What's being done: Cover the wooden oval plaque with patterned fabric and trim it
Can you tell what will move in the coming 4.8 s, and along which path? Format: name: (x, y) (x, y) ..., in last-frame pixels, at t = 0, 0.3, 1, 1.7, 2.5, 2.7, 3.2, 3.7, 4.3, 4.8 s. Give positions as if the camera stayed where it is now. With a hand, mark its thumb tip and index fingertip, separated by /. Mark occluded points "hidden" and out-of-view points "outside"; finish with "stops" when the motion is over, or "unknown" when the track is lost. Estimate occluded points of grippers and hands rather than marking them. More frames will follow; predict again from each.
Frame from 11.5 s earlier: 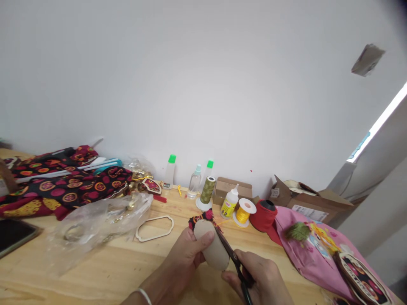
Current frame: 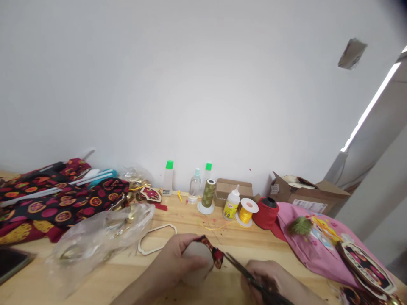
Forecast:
wooden oval plaque covered with patterned fabric: (199, 259) (197, 269) (205, 288) (191, 268) (193, 262) (196, 261) (198, 244) (191, 234) (192, 238) (200, 248)
black scissors: (252, 280) (258, 258) (246, 274) (235, 232) (233, 254) (234, 251) (248, 238) (224, 254) (225, 256) (232, 259)
left hand: (208, 261)/(211, 253) (209, 257)/(212, 248) (221, 262)/(230, 270) (201, 245)/(221, 267) (193, 259)/(201, 246) (198, 235)/(212, 251) (203, 246)/(206, 236) (201, 234)/(198, 224) (202, 235)/(199, 225) (211, 244)/(207, 235)
right hand: (257, 302)/(250, 294) (244, 269)/(239, 252) (226, 281)/(230, 252) (218, 226)/(218, 219) (219, 255)/(216, 235) (218, 249)/(215, 233) (231, 226)/(230, 217) (209, 252)/(218, 254) (212, 252)/(218, 253) (223, 262)/(228, 266)

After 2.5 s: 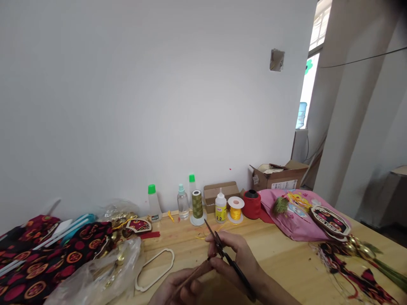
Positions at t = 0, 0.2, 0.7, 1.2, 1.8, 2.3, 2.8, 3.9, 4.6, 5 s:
wooden oval plaque covered with patterned fabric: (192, 278) (194, 276) (194, 259) (185, 253) (187, 255) (196, 262) (196, 259) (186, 270) (198, 263) (197, 264)
black scissors: (225, 256) (226, 253) (235, 236) (220, 258) (221, 260) (228, 260) (227, 262) hidden (223, 267) (224, 267)
left hand: (193, 276)/(199, 259) (192, 250)/(209, 260) (199, 259)/(200, 249) (194, 249)/(191, 240) (194, 250)/(192, 241) (204, 254)/(200, 247) (204, 253)/(200, 246) (190, 252)/(191, 244) (199, 250)/(195, 243) (199, 250)/(195, 242)
right hand: (213, 261)/(207, 244) (212, 257)/(206, 243) (219, 231)/(218, 222) (206, 263)/(215, 261) (209, 262)/(215, 259) (221, 266)/(227, 268) (218, 270)/(225, 271) unknown

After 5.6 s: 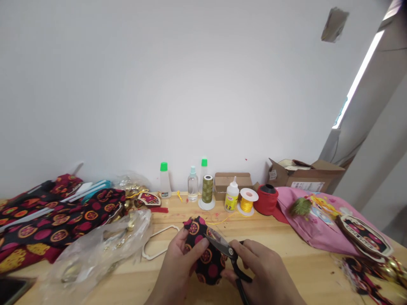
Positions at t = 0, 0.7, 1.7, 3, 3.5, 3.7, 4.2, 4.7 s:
wooden oval plaque covered with patterned fabric: (204, 251) (205, 252) (205, 262) (202, 262) (202, 262) stops
black scissors: (232, 257) (232, 257) (246, 260) (242, 262) (242, 261) (244, 261) (240, 259) (239, 256)
left hand: (210, 237)/(205, 227) (213, 238)/(207, 228) (215, 251)/(213, 232) (215, 250)/(212, 235) (214, 252)/(212, 241) (212, 253)/(211, 236) stops
right hand: (228, 268)/(228, 249) (225, 267)/(229, 256) (239, 275)/(245, 267) (232, 276)/(233, 262) (234, 277)/(237, 265) (235, 284)/(238, 268) (232, 301)/(235, 269) (232, 290)/(234, 259)

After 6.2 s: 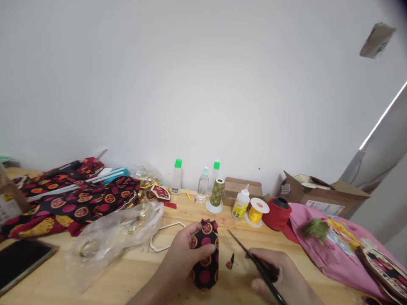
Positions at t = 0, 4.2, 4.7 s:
wooden oval plaque covered with patterned fabric: (205, 254) (225, 273) (228, 269)
black scissors: (258, 266) (254, 256) hidden
left hand: (216, 248)/(213, 229) (218, 242)/(220, 236) (219, 248)/(224, 250)
right hand: (247, 285)/(247, 270) (236, 281)/(238, 260) unknown

